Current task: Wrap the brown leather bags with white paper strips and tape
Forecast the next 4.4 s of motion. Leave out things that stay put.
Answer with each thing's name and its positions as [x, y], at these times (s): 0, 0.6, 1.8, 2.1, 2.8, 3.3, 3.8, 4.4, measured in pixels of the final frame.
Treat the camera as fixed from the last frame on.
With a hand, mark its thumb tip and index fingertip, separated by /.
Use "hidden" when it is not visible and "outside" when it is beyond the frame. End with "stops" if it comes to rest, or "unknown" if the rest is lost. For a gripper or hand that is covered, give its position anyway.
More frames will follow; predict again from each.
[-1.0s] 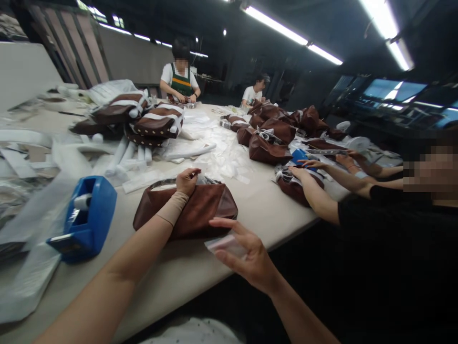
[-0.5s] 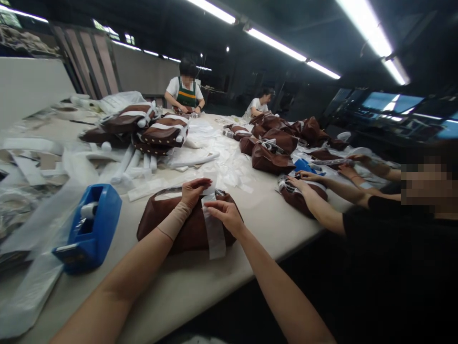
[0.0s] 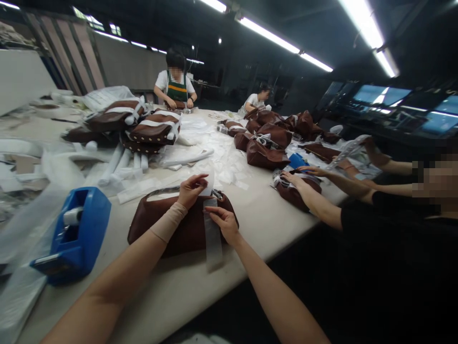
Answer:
white paper strip: [212, 227] [213, 220] [211, 218] [212, 222] [223, 214] [214, 212] [215, 210] [211, 214]
left hand: [208, 185]/[207, 175] [219, 205]/[225, 200] [225, 160]/[221, 160] [229, 152]/[227, 155] [224, 223]/[232, 223] [218, 231]/[226, 227] [221, 227]/[228, 224] [210, 235]/[220, 233]
right hand: [210, 213]/[206, 208] [210, 211]/[214, 200] stops

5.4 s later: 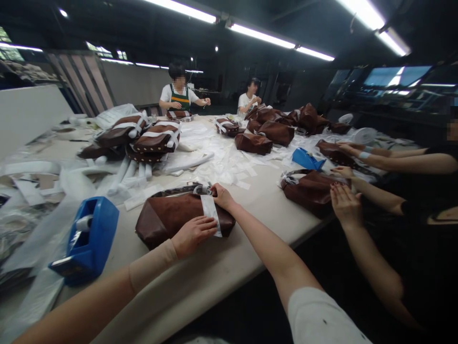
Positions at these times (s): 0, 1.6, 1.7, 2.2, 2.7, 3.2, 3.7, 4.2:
brown leather bag: [185, 217] [187, 210] [188, 210] [192, 215] [195, 216] [184, 218] [187, 217] [173, 221]
left hand: [211, 234]/[220, 232] [211, 235]/[217, 230] [212, 237]/[216, 232] [215, 238]/[217, 233] [213, 237]/[217, 231] [210, 237]/[219, 234] [212, 234]/[211, 234] [210, 233]/[213, 228]
right hand: [209, 198]/[210, 191] [198, 194]/[202, 194] [198, 191]/[203, 193] [213, 193]/[213, 197] [212, 192]/[215, 194] [211, 221]/[211, 213] [215, 235]/[213, 227] [214, 231]/[214, 219]

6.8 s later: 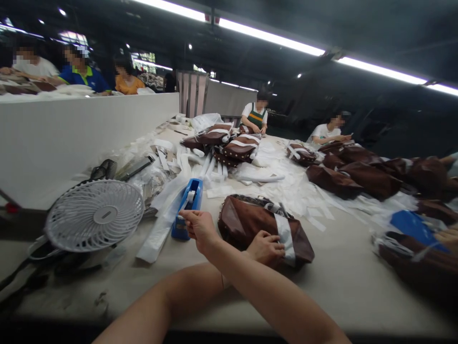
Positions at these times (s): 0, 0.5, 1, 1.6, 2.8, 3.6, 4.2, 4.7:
brown leather bag: [263, 229] [263, 229] [263, 229] [263, 229] [263, 229] [263, 229] [273, 236] [271, 235]
white paper strip: [285, 236] [286, 238] [293, 239] [303, 241] [304, 242] [342, 255] stops
piece of clear tape: [182, 212] [180, 231] [275, 262] [286, 263] hidden hidden hidden hidden
left hand: [284, 259]/[282, 256] [284, 260]/[283, 258] [282, 259]/[287, 258] [284, 262]/[289, 259] [287, 260]/[287, 258] [315, 256]/[298, 226] [279, 217]/[274, 219] [281, 214]/[276, 215]
right hand: [178, 212]/[187, 220] [177, 232]/[185, 236] [276, 260]/[270, 265] [284, 261]/[287, 272] [288, 275]/[287, 279] [330, 277]/[319, 278] [327, 241]/[317, 240] [330, 247]/[318, 245]

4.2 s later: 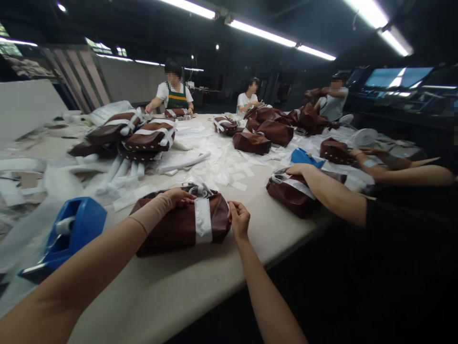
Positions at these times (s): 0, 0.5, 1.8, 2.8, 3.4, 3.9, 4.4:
brown leather bag: [182, 221] [184, 220] [183, 224] [173, 226] stops
white paper strip: hidden hidden hidden [123, 189] [138, 288] [266, 274] hidden
left hand: [197, 196]/[194, 199] [199, 192]/[198, 194] [190, 200]/[187, 195] [143, 173]/[142, 175] [117, 310]/[121, 303] [158, 315]/[164, 309] [143, 242]/[150, 240]
right hand: [231, 202]/[228, 203] [235, 205]/[232, 206] [215, 194]/[217, 194] [205, 258]/[209, 258] [160, 250]/[154, 250] [330, 222]/[332, 217] unknown

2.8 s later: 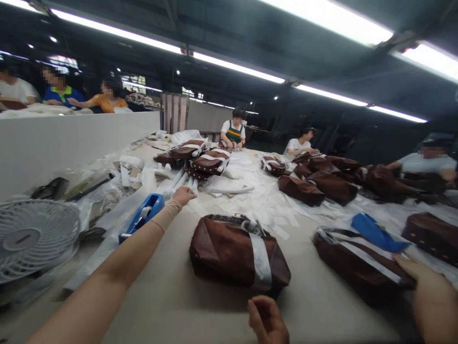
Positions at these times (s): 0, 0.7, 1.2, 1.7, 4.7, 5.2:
white paper strip: [188, 199] [190, 293] outside hidden hidden [228, 273]
left hand: [205, 192]/[202, 192] [169, 304]/[170, 299] [189, 334]/[193, 331] [193, 251]/[193, 252] [161, 136]/[163, 140] [222, 279]/[229, 267]
right hand: [243, 297]/[243, 300] [217, 266]/[208, 263] [433, 333]/[437, 327] unknown

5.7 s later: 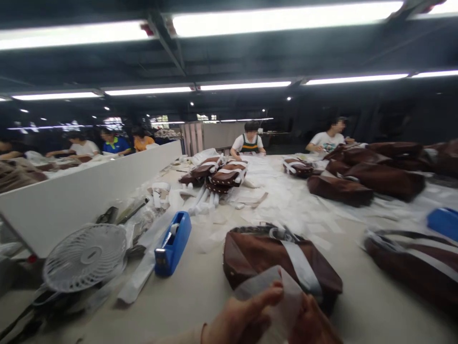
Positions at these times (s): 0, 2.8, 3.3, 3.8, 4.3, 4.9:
brown leather bag: [281, 265] [284, 301] [278, 300] [253, 267] [242, 258] [242, 258]
white paper strip: [270, 296] hidden hidden outside outside [231, 273]
left hand: [269, 321]/[281, 293] [270, 240]/[265, 244] [259, 244]/[258, 250] [240, 220]/[236, 220] [230, 213]/[230, 215] [227, 281]/[234, 279]

